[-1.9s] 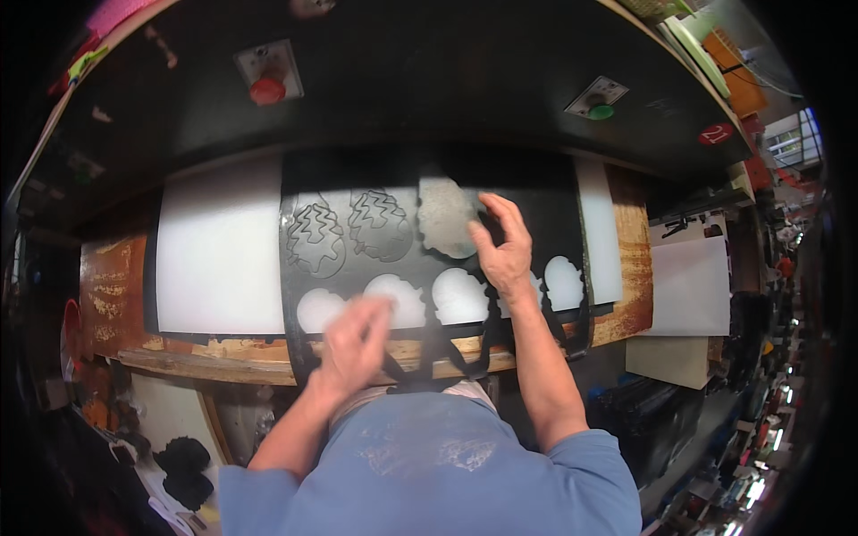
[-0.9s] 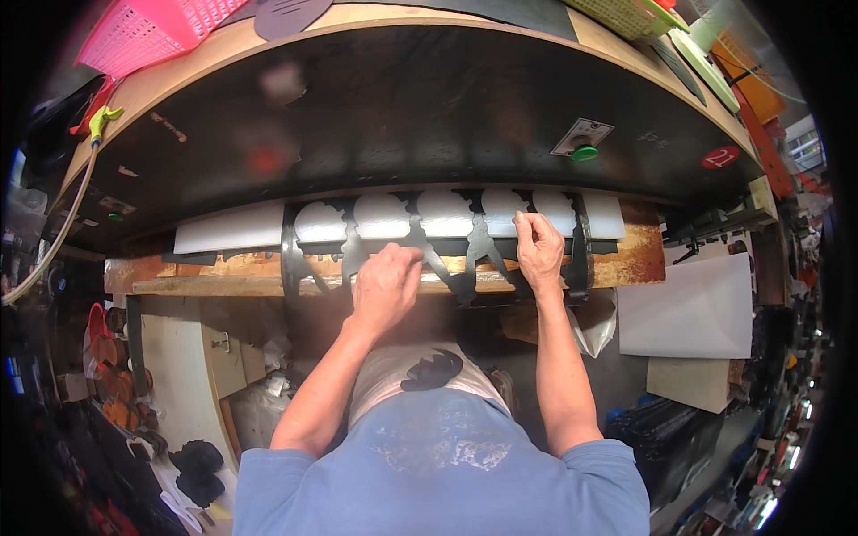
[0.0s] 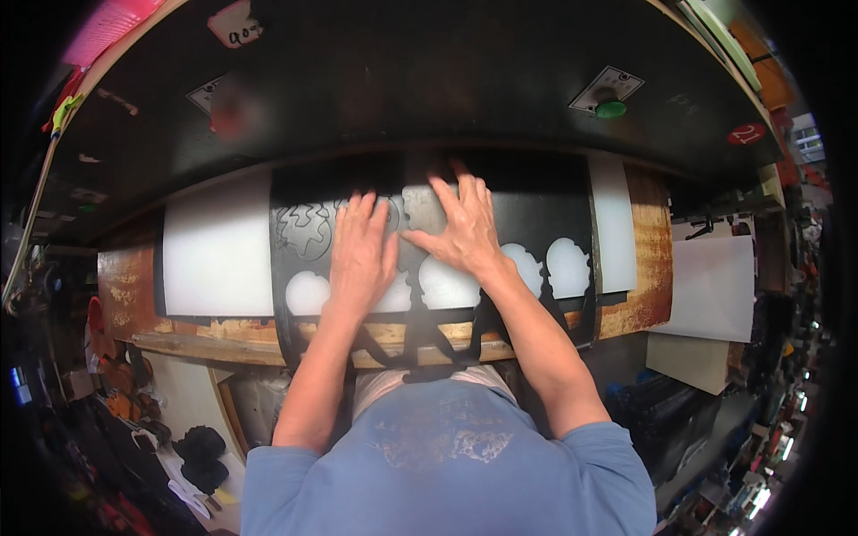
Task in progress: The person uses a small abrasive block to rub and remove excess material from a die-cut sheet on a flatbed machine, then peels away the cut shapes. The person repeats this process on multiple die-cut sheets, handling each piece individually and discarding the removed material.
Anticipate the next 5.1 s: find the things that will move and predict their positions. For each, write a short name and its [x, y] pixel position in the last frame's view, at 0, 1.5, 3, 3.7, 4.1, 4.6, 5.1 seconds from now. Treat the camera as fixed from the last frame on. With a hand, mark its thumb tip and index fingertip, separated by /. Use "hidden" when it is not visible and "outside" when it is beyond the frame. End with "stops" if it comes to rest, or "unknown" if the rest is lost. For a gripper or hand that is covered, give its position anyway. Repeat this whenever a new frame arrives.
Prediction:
metal cutting die block: [426, 208] hidden [535, 194] [578, 195] [595, 196] hidden hidden
black die-cut sheet: [418, 257] [457, 295] [457, 244] [470, 250] [475, 246] [478, 302] [471, 303]
left hand: [390, 236]/[384, 204] [436, 316]/[436, 316] [363, 228]/[361, 215] [382, 237]/[382, 226] [403, 295]/[403, 292] [445, 311]/[442, 315] [452, 303]/[437, 289]
right hand: [412, 234]/[430, 177] [593, 199]/[597, 204] [519, 217]/[541, 174] [564, 221]/[582, 181] [596, 226]/[618, 208] [623, 208]/[625, 208] [579, 272]/[583, 271]

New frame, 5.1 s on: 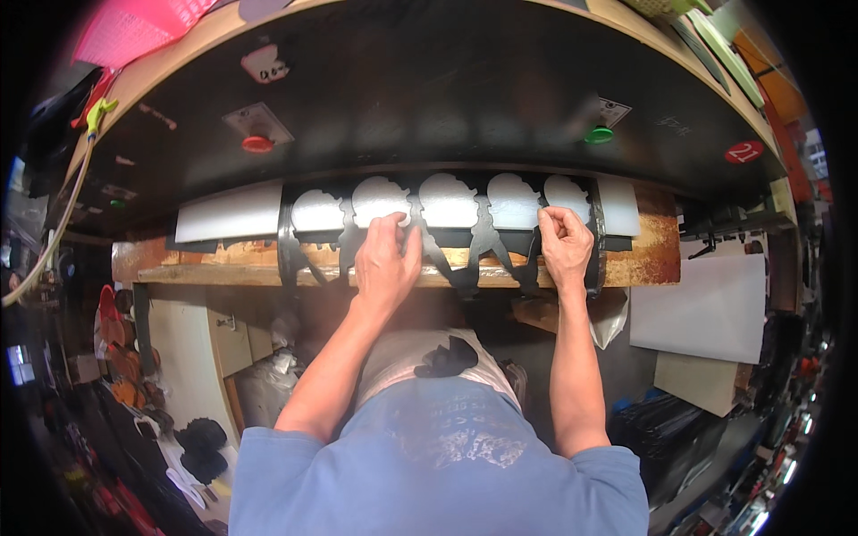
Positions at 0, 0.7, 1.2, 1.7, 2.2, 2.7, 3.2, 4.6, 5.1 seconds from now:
metal cutting die block: hidden [561, 155] [531, 143] [562, 172] [517, 163] stops
black die-cut sheet: [436, 236] [430, 203] [406, 185] [384, 181] [372, 190] [363, 164] [361, 192] [364, 183] [363, 192]
stack of black cut pieces: [332, 109] [332, 109] [332, 109] [332, 109] [256, 131] [246, 143] [305, 119] [304, 125] [296, 123]
left hand: [416, 231]/[402, 215] [436, 270]/[426, 255] [312, 182]/[297, 164] [258, 156]/[253, 160] [261, 147]/[272, 142] [261, 148]/[263, 145] [277, 145]/[274, 155] [316, 128]/[316, 121] [287, 146]/[282, 140]
right hand: [542, 213]/[546, 213] [569, 208]/[571, 205] [521, 164]/[540, 133] [555, 190]/[574, 173] [300, 152]/[310, 125] [284, 167]/[290, 161] [349, 137]/[349, 133] [331, 145]/[340, 103] [339, 157]/[337, 144]

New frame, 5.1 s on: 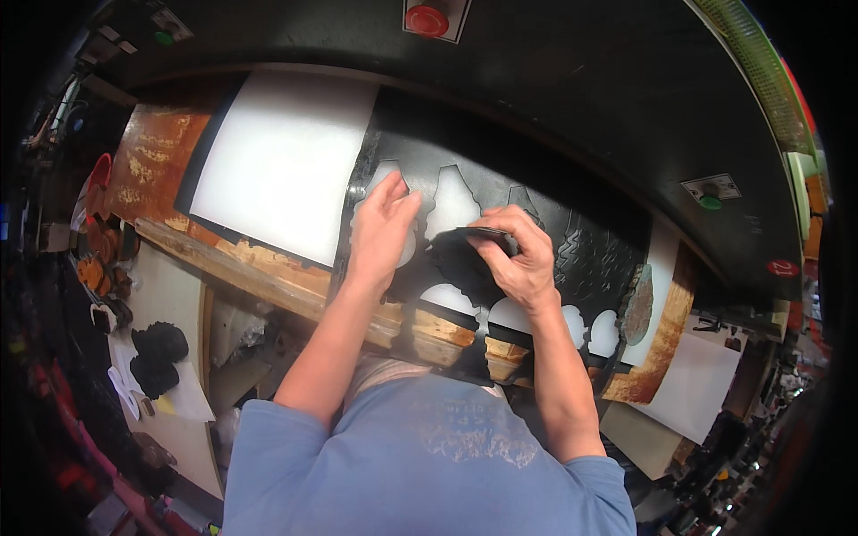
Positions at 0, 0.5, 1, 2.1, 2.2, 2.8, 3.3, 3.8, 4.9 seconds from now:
black die-cut sheet: [489, 288] [492, 269] [492, 270] [521, 285] [521, 285] [524, 285] [530, 289] [517, 291] [525, 289]
stack of black cut pieces: [469, 257] [558, 259] [524, 231] [590, 282] [607, 265] [575, 238] [579, 246] [611, 308] [616, 254]
left hand: [415, 193]/[406, 174] [459, 204]/[452, 200] [483, 199]/[475, 183] [468, 218]/[451, 191] [493, 224]/[485, 211] [548, 216]/[545, 210] [548, 212]/[553, 210] [531, 241]/[517, 217] [607, 236]/[601, 228]
right hand: [477, 238]/[481, 227] [566, 238]/[573, 219] [524, 210]/[537, 190] [590, 264]/[599, 252] [607, 249]/[611, 237] [572, 223]/[591, 211] [575, 235]/[591, 206] [622, 298]/[645, 285] [615, 238]/[627, 219]

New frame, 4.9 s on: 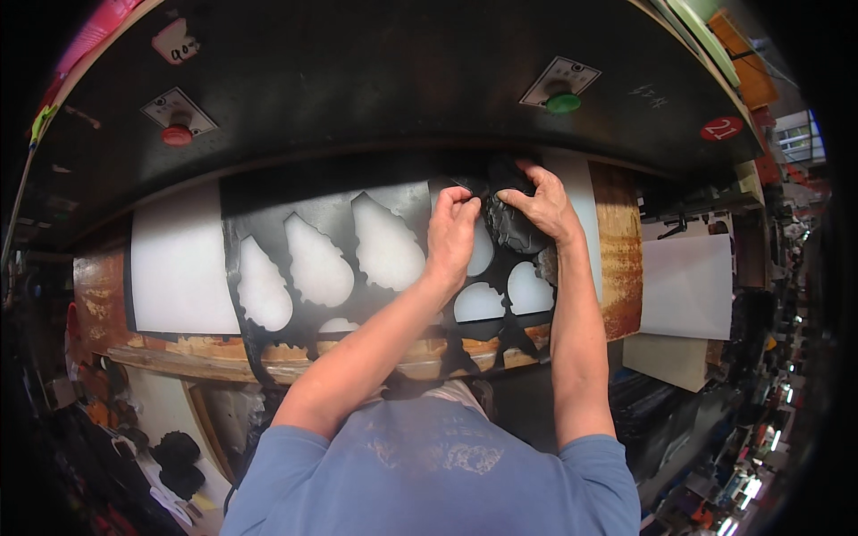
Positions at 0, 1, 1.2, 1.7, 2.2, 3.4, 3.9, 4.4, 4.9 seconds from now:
black die-cut sheet: [409, 288] [410, 275] [411, 272] [407, 260] [407, 260] [407, 260] [407, 260] [378, 277] [387, 246]
stack of black cut pieces: [513, 208] [531, 224] [534, 233] [544, 229] [530, 212] [447, 246] [373, 233] [113, 340] [129, 378]
left hand: [477, 198]/[474, 192] [479, 193]/[493, 190] [472, 210]/[466, 193] [528, 247]/[525, 231] [522, 230]/[522, 222] [428, 268]/[429, 241] [358, 243]/[363, 221] [130, 315]/[127, 303] [139, 362]/[136, 357]
right hand: [499, 194]/[509, 168] [522, 222]/[529, 192] [529, 229]/[539, 205] [539, 228]/[552, 202] [546, 272]/[568, 222] [471, 209]/[459, 207] [466, 208]/[456, 190] [464, 208]/[463, 195] [481, 192]/[483, 180]

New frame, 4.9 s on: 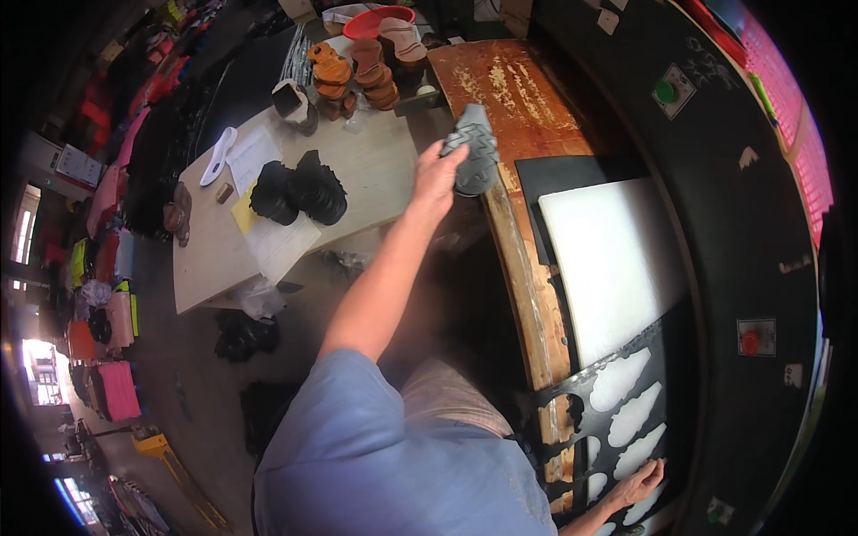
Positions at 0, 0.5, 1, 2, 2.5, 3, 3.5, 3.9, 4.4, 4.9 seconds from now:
metal cutting die block: hidden hidden hidden [623, 535] outside [647, 437] [649, 368] [644, 363] [641, 365] [620, 362]
black die-cut sheet: [617, 415] [627, 416] [619, 445] [605, 450] [607, 442] [604, 431] [625, 433] [625, 433] [625, 433] [609, 434]
stack of black cut pieces: [473, 150] [270, 190] [275, 195] [287, 206] stops
left hand: [465, 146]/[463, 136] [293, 172]/[296, 164] [288, 179]/[282, 173] [596, 489]/[604, 485] [576, 491]/[578, 487] [545, 508]/[548, 500] [606, 377]/[629, 356] [600, 388]/[624, 365] [599, 393]/[622, 370] [565, 388]/[560, 389]
right hand: [653, 465]/[658, 460] [657, 465]/[662, 463] [653, 465]/[657, 462] [610, 527]/outside [616, 534]/[635, 535] [629, 458]/[662, 429] [655, 395]/[672, 374] [650, 381]/[662, 371] [654, 381]/[661, 371] [660, 484]/[661, 480]

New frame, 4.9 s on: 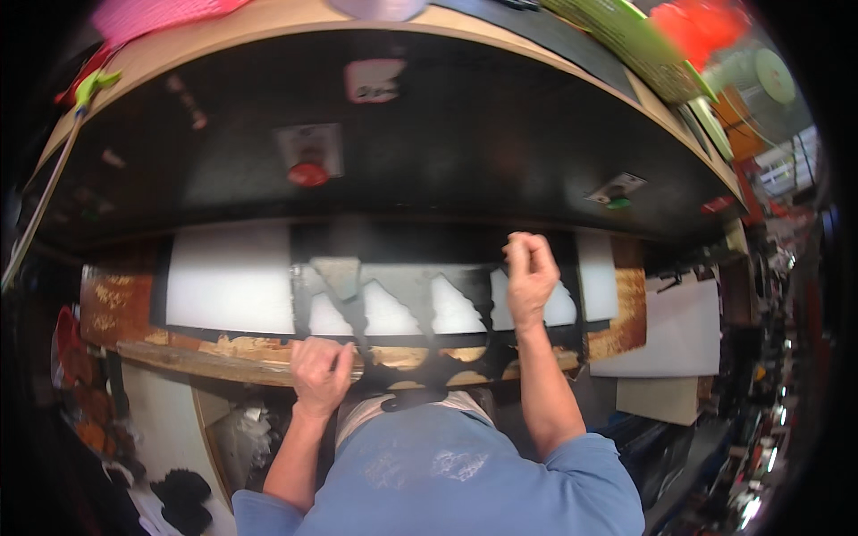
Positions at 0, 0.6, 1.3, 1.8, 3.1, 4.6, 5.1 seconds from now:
metal cutting die block: [337, 277] hidden hidden [332, 272] [394, 274] [394, 274] [380, 256]
black die-cut sheet: [426, 297] [421, 308] [421, 308] [421, 308] [421, 308] [422, 322] [430, 285]
left hand: [344, 347]/[338, 355] [333, 319]/[321, 334] [341, 338]/[333, 356] [300, 282]/[298, 262] [332, 326]/[334, 319] [406, 358]/[403, 357] [350, 268]/[350, 248]
right hand: [515, 242]/[510, 240] [493, 299]/[496, 305] [490, 302]/[489, 310] [321, 287]/[335, 237] [446, 251]/[459, 227] [413, 290]/[429, 260] [383, 273]/[398, 215]

